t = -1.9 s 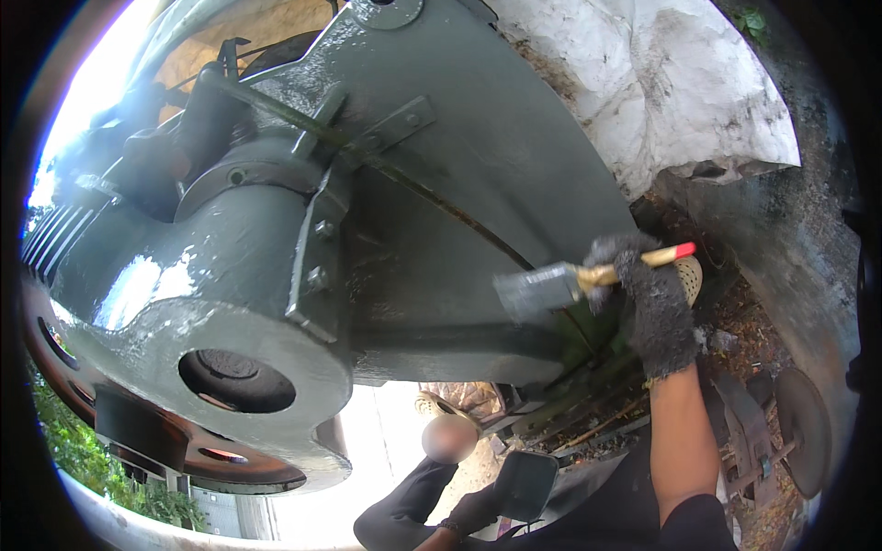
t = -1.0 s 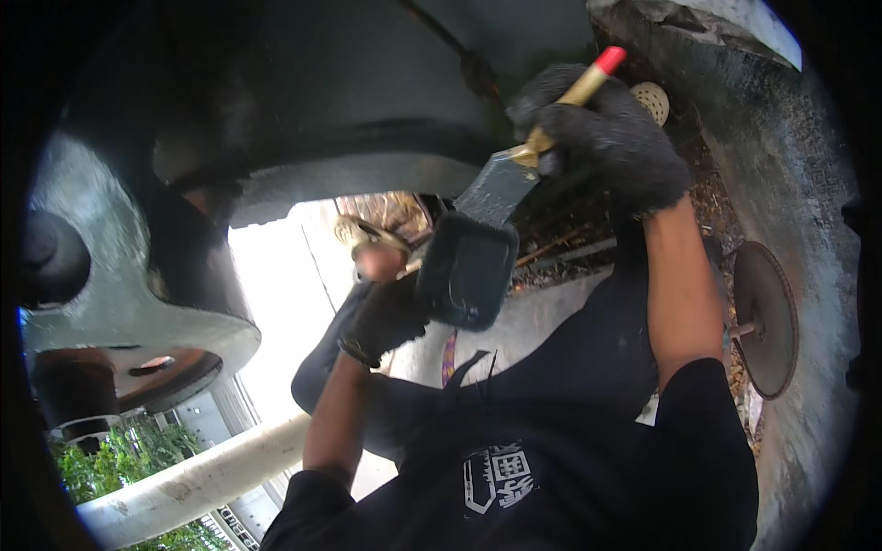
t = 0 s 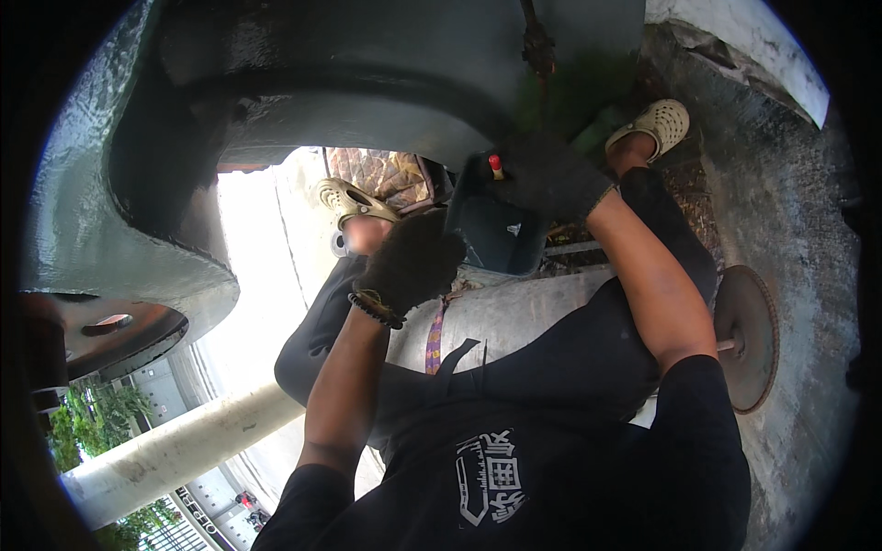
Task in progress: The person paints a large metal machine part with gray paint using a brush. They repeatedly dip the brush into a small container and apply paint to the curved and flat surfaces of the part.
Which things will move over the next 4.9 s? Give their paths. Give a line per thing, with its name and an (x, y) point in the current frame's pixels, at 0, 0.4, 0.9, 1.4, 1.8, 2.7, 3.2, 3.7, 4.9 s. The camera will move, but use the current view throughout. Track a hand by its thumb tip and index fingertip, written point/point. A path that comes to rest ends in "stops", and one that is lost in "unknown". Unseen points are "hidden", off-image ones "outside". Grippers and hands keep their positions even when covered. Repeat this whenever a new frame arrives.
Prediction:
paintbrush with red-tipped wooden handle: (498, 174) (535, 138) (548, 98) (632, 52) hidden hidden hidden hidden hidden
small rectangular plastic paint container: (498, 220) (501, 209) (493, 185) (472, 228) (467, 239) (466, 248) (461, 246) (462, 247) (468, 255)
left hand: (455, 247)/(449, 246) (455, 241)/(452, 235) (451, 237)/(446, 236) (441, 269)/(438, 271) (437, 286)/(432, 279) (435, 296)/(433, 285) (432, 295)/(430, 282) (429, 294)/(429, 279) (439, 300)/(437, 283)
right hand: (486, 181)/(494, 163) (515, 156)/(521, 140) (563, 117)/(553, 91) (685, 64)/(666, 48) unknown

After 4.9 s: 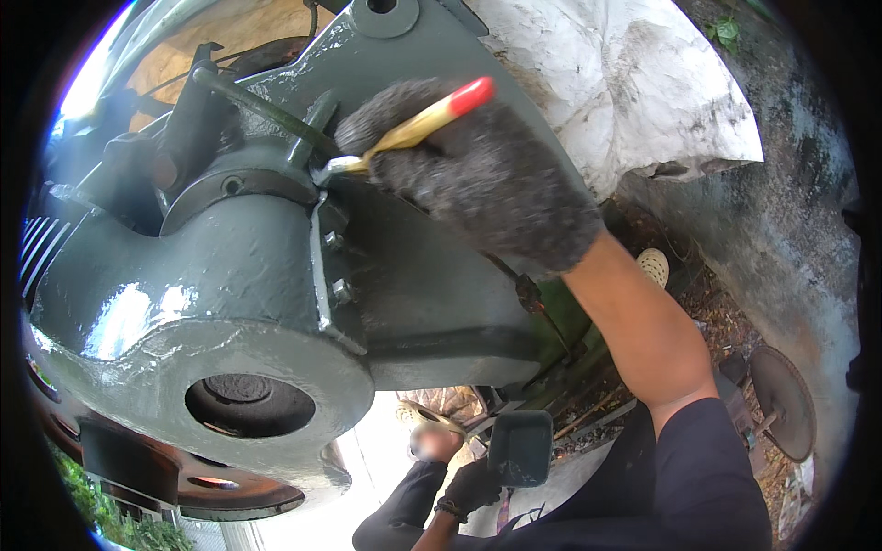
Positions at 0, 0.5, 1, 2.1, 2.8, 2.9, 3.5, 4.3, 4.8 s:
paintbrush with red-tipped wooden handle: (372, 157) (381, 128) (368, 114) (627, 236) (479, 84) (343, 49) (345, 88) (346, 55) (115, 143)
small rectangular plastic paint container: (521, 448) (521, 448) (528, 450) (542, 465) (540, 465) (535, 469) (533, 463) (537, 455) (546, 447)
left hand: (502, 485)/(499, 473) (501, 484)/(499, 473) (503, 481)/(503, 472) (512, 485)/(515, 465) (510, 485)/(513, 476) (512, 484)/(514, 471) (507, 477)/(509, 466) (514, 475)/(512, 470) (518, 468)/(519, 469)
right hand: (371, 165)/(362, 133) (371, 106)/(382, 132) (369, 90)/(378, 127) (657, 200)/(637, 205) (566, 110)/(538, 95) (450, 65)/(425, 54) (323, 53)/(322, 58) (308, 7)/(327, 24) (89, 152)/(112, 134)

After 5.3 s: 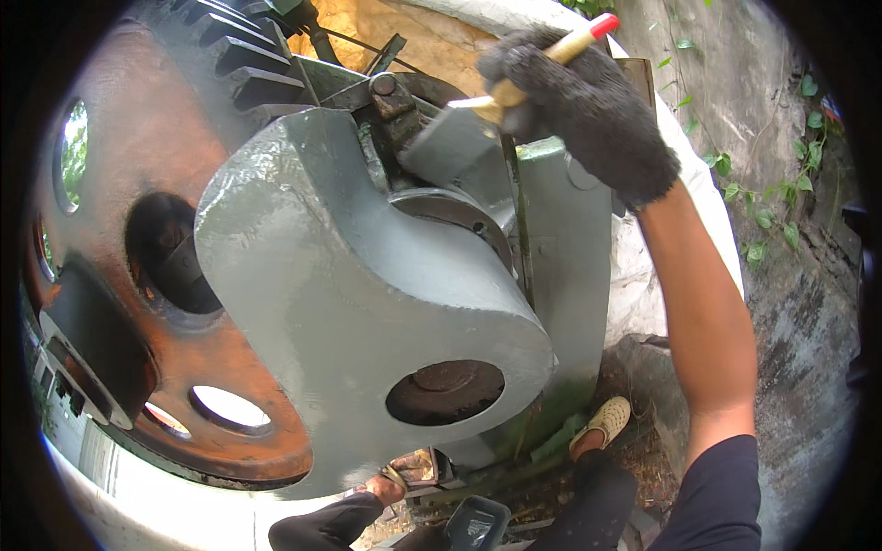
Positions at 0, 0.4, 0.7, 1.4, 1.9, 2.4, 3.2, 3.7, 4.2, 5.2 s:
paintbrush with red-tipped wooden handle: (496, 103) (509, 126) (467, 132) (509, 154) (518, 168) (509, 168) (514, 172) (515, 184) (520, 169) (519, 181)
left hand: (450, 537)/(449, 533) (452, 539)/(454, 540) (452, 539)/(452, 539) (439, 536)/(437, 534) (433, 541)/(433, 533) (445, 535)/(443, 529) stops
right hand: (507, 64)/(490, 76) (498, 80)/(487, 92) (463, 89)/(455, 98) (513, 133)/(504, 136) (506, 144)/(501, 142) (510, 142)/(510, 144) (509, 173)/(513, 162) (508, 176)/(513, 165) (517, 155)/(517, 149) (508, 185)/(505, 175)

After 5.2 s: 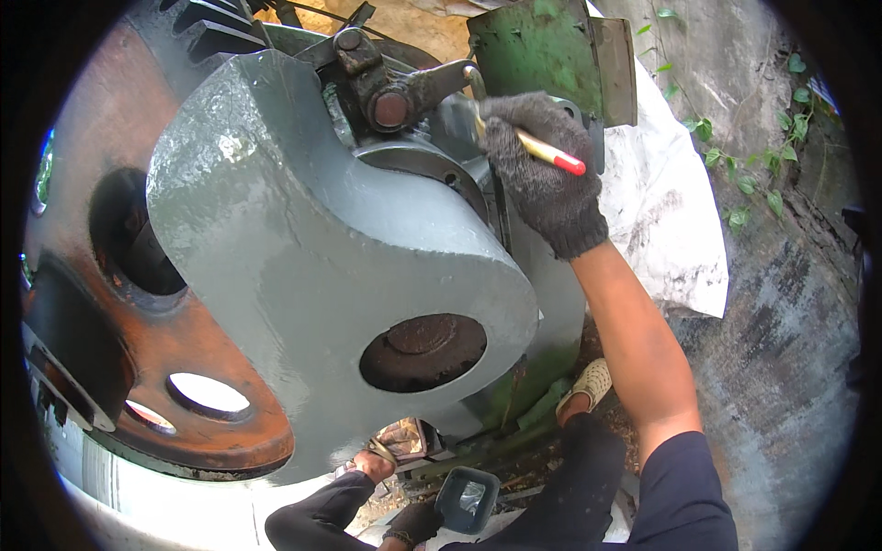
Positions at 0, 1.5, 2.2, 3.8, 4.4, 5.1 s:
paintbrush with red-tipped wooden handle: (493, 131) (520, 457) (546, 461) outside (234, 425) (277, 346)
small rectangular plastic paint container: (467, 500) (423, 501) (406, 428) (402, 409) stops
left hand: (438, 516)/(437, 511) (405, 523)/(412, 529) (401, 440)/(397, 439) outside outside outside
right hand: (481, 135)/(478, 125) (528, 471)/(522, 454) (553, 465)/(553, 458) outside (241, 432)/(229, 424) (275, 335)/(256, 334)

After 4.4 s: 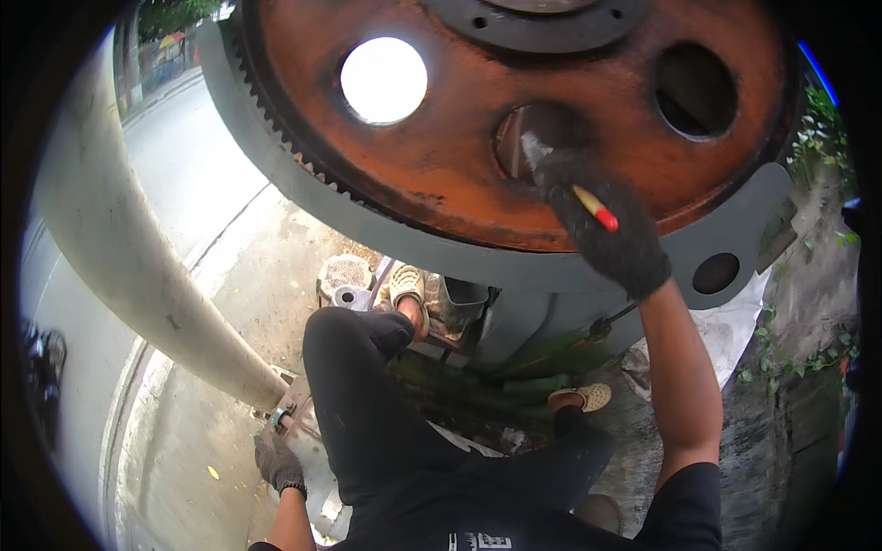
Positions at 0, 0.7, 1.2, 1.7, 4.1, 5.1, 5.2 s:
paintbrush with red-tipped wooden handle: (572, 186) (547, 166) hidden hidden hidden (465, 328) (498, 371)
left hand: (276, 433)/(259, 432) (284, 442)/(274, 441) (271, 434)/(262, 431) (275, 421)/(267, 432) (318, 357)/(306, 361) (386, 396)/(366, 397) (376, 403)/(354, 404)
right hand: (563, 197)/(555, 178) (560, 160)/(545, 141) unknown

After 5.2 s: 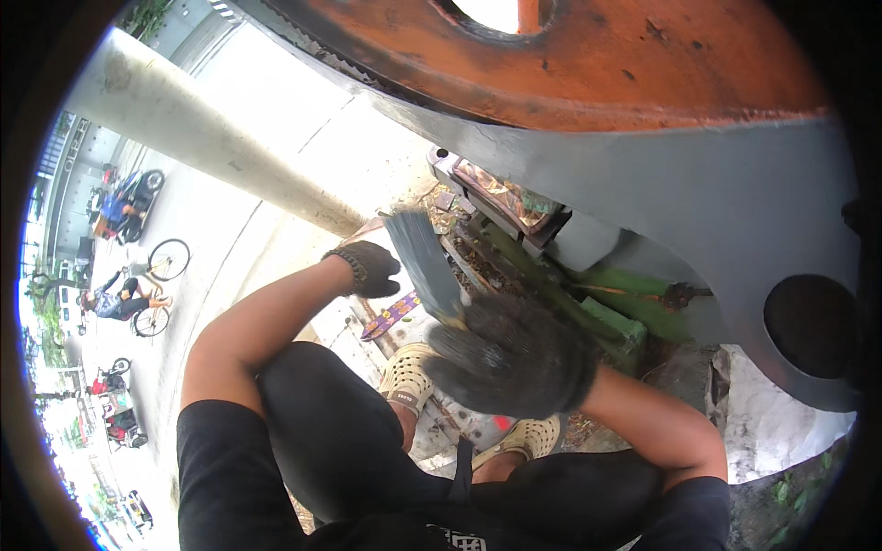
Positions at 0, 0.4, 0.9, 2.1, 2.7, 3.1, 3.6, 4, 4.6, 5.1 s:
paintbrush with red-tipped wooden handle: (452, 324) (579, 374) (636, 439) (615, 462) (648, 446) (691, 437) (668, 406) (684, 459) (725, 491) (790, 503)
small rectangular plastic paint container: hidden hidden hidden hidden (494, 217) (544, 307) (634, 414) (713, 477) (744, 519) (696, 532)
left hand: (392, 287)/(379, 279) (474, 246)/(457, 226) (551, 233)/(534, 219) (528, 233)/(523, 218) (481, 241)/(484, 224) (541, 322)/(541, 305) (595, 401)/(587, 386) (671, 480)/(698, 413) (680, 527)/(753, 457) (625, 546)/(682, 470)
right hand: (459, 376)/(427, 362) (574, 388)/(571, 370) (632, 436)/(635, 426) (623, 469)/(625, 461) (645, 448)/(650, 441) (690, 442)/(695, 433) (666, 414)/(671, 402) (683, 437)/(687, 425) (711, 474)/(720, 464) (794, 504)/(804, 486)

